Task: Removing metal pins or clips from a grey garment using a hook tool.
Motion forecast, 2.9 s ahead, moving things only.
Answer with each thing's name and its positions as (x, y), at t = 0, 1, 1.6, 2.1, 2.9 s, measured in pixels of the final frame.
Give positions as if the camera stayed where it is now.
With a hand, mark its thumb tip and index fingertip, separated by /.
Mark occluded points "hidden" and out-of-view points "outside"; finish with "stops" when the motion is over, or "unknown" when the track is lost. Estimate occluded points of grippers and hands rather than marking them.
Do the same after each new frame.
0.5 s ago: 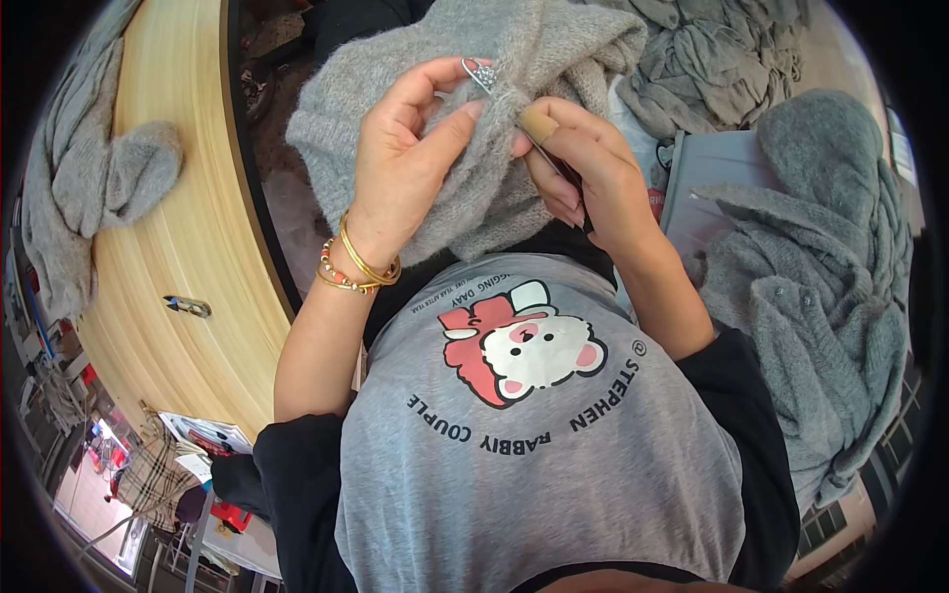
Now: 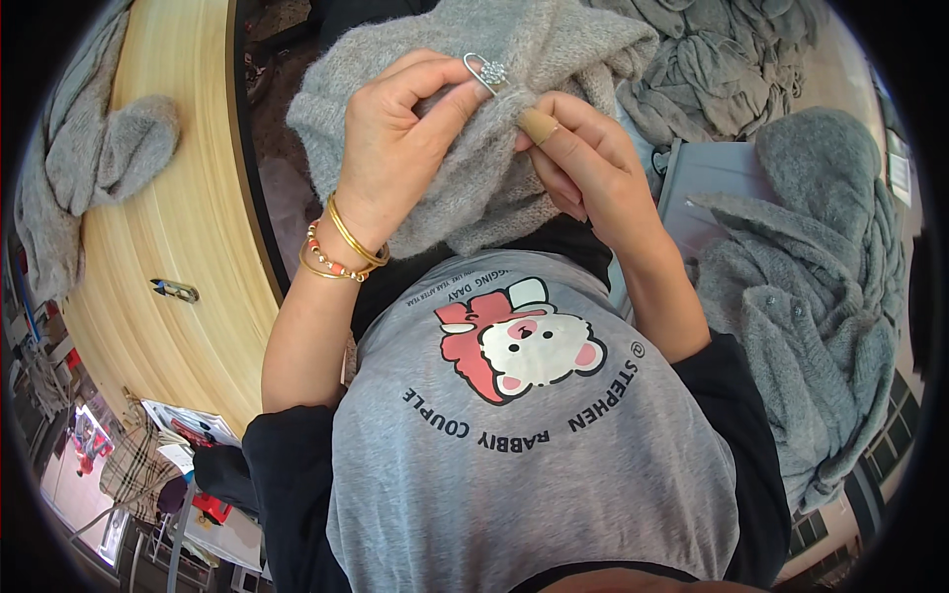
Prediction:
fuzzy grey knit sweater: (467, 141) (473, 136) (473, 120) (473, 117) (480, 103)
U-shaped metal pin: (480, 73) (514, 83) (523, 67) (503, 72) (487, 65)
slim dark hand tool: (583, 181) (594, 189) (588, 167) (571, 163) hidden
left hand: (477, 91)/(478, 76) (482, 82)/(492, 60) (464, 59)/(443, 38) (491, 79)/(484, 83) (484, 81)/(484, 72)
right hand: (535, 114)/(521, 145) (569, 132)/(535, 148) (571, 115)/(538, 126) (551, 116)/(526, 130) (543, 98)/(523, 130)

